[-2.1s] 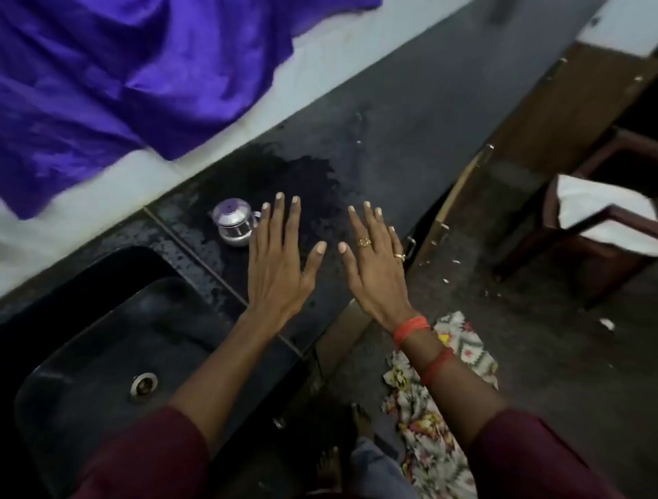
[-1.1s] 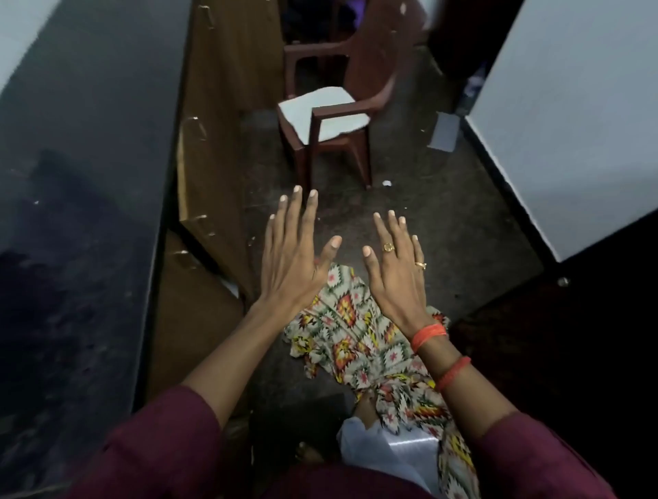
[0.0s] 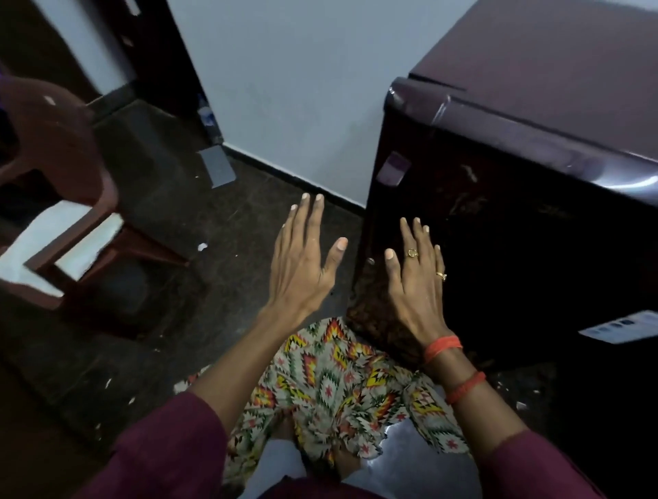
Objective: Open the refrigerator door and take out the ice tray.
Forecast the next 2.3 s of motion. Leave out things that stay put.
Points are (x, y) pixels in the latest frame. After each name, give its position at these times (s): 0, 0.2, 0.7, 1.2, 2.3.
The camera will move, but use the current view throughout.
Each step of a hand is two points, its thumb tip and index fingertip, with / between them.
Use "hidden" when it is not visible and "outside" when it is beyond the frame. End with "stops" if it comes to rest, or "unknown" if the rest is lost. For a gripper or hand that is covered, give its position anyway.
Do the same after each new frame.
maroon refrigerator door: (509, 257) (509, 257) (509, 257) (500, 244) (488, 279)
left hand: (342, 238)/(318, 199) (360, 211)/(341, 170) (398, 143)/(404, 91) (426, 130)/(439, 87) (393, 203)/(416, 151)
right hand: (392, 249)/(406, 220) (399, 239)/(419, 211) (379, 197)/(399, 188) (385, 186)/(383, 189) (374, 273)/(380, 264)

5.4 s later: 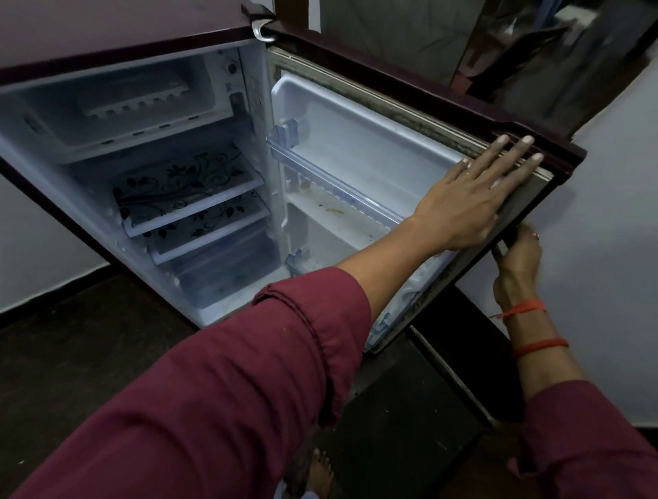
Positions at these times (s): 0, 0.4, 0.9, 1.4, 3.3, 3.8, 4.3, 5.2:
white plastic ice tray: (134, 95) (134, 95) (134, 95) (134, 95) hidden hidden (145, 106) (166, 139)
left hand: (484, 209)/(524, 154) (462, 212)/(486, 158) (294, 227)/(288, 181) (162, 186)/(141, 147) unknown
right hand: (515, 223)/(503, 208) (479, 240)/(504, 221) (340, 243)/(352, 223) (204, 174)/(207, 157) unknown

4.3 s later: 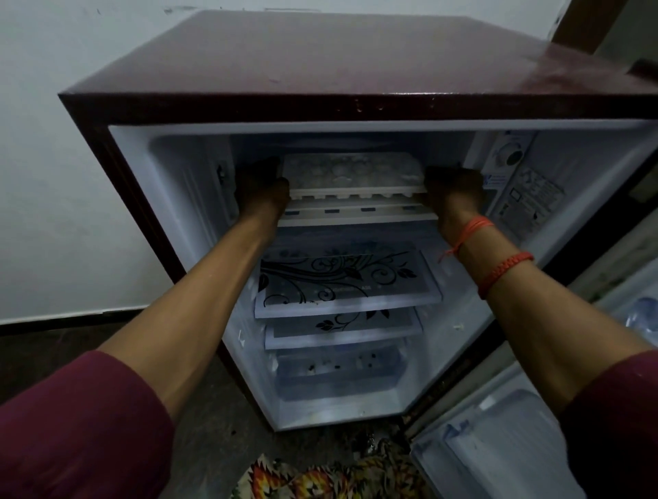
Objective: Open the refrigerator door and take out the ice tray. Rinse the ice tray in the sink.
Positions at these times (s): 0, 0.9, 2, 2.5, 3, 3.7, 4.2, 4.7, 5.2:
white plastic ice tray: (353, 177) (385, 244) outside hidden hidden hidden hidden hidden hidden
left hand: (278, 182)/(274, 160) (282, 263)/(282, 225) outside unknown
right hand: (429, 178)/(427, 171) (493, 270)/(491, 257) unknown

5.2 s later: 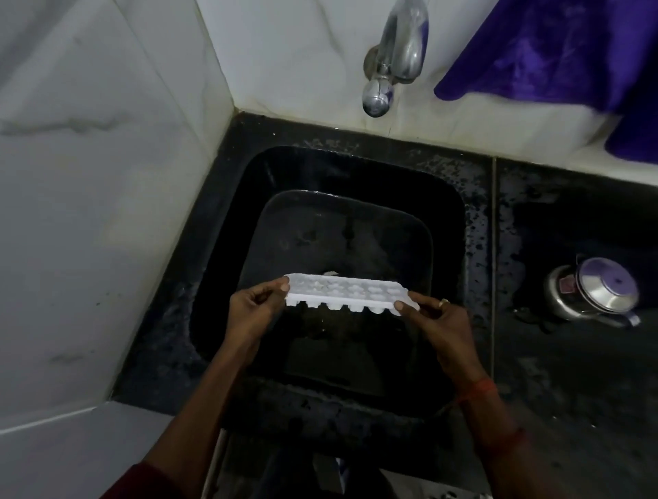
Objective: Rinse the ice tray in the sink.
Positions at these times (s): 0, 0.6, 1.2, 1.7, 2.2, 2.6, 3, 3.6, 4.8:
white plastic ice tray: (347, 293) (345, 282) (339, 270) (335, 233) (326, 219) (340, 221) (347, 218) (349, 213) (369, 206)
left hand: (287, 288)/(287, 282) (299, 275)/(295, 275) (287, 242)/(283, 257) (282, 250)/(275, 228) (267, 205)/(265, 198) (281, 203)/(278, 196) (288, 202)/(285, 195) (291, 198)/(289, 192) (308, 191)/(307, 188)
right hand: (396, 307)/(406, 295) (395, 274)/(404, 276) (394, 250)/(406, 270) (386, 260)/(400, 234) (390, 153)/(390, 153) (379, 98)/(375, 100) (377, 99)/(378, 103) (370, 98)/(381, 100) (363, 174)/(373, 164)

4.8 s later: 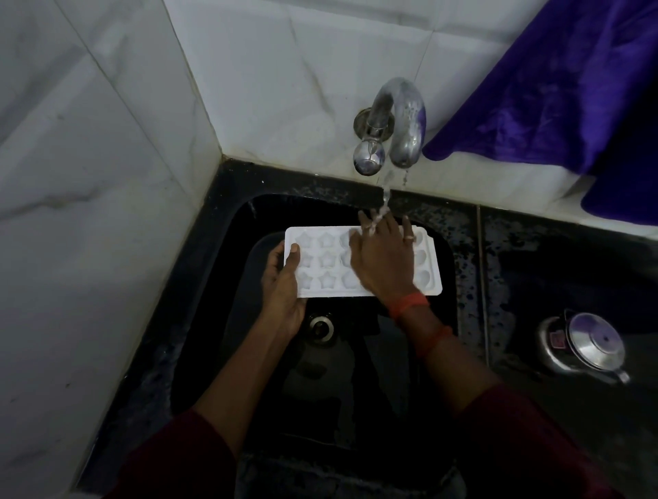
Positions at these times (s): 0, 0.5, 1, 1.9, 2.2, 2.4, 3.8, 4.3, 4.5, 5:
white plastic ice tray: (362, 261) (368, 263) (375, 264) (375, 270) (388, 261) (381, 257) (346, 244) (354, 250) (356, 253) (363, 256)
left hand: (300, 247)/(299, 242) (293, 245)/(317, 252) (301, 249)/(314, 246) (304, 258)/(329, 257) (320, 242)/(342, 248) (305, 240)/(330, 245) (269, 233)/(294, 235) (277, 238)/(299, 239) (279, 240)/(300, 241) (285, 241)/(309, 243)
right hand: (356, 231)/(365, 217) (314, 260)/(309, 225) (302, 260)/(297, 227) (302, 268)/(297, 238) (352, 260)/(366, 223) (393, 253)/(420, 221) (377, 159)/(374, 165) (374, 160)/(368, 162) (372, 162)/(364, 162) (381, 164)/(374, 166)

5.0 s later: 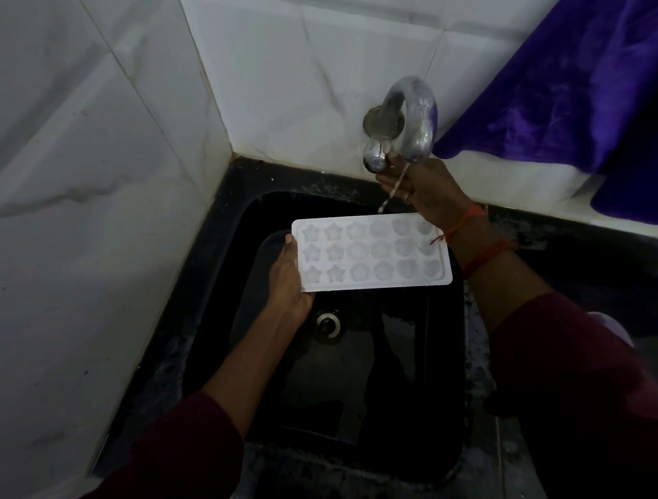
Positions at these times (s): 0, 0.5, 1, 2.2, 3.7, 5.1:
white plastic ice tray: (371, 252) (374, 272) (367, 313) (348, 320) (338, 320) (331, 292)
left hand: (294, 237)/(318, 239) (301, 255)/(323, 259) (294, 294)/(317, 298) (271, 296)/(294, 297) (257, 299)/(283, 299) (250, 274)/(276, 275)
right hand: (391, 161)/(383, 164) (447, 250)/(442, 232) (417, 312)/(418, 293) (385, 317)/(407, 302) (382, 340)/(399, 320) (387, 159)/(382, 178)

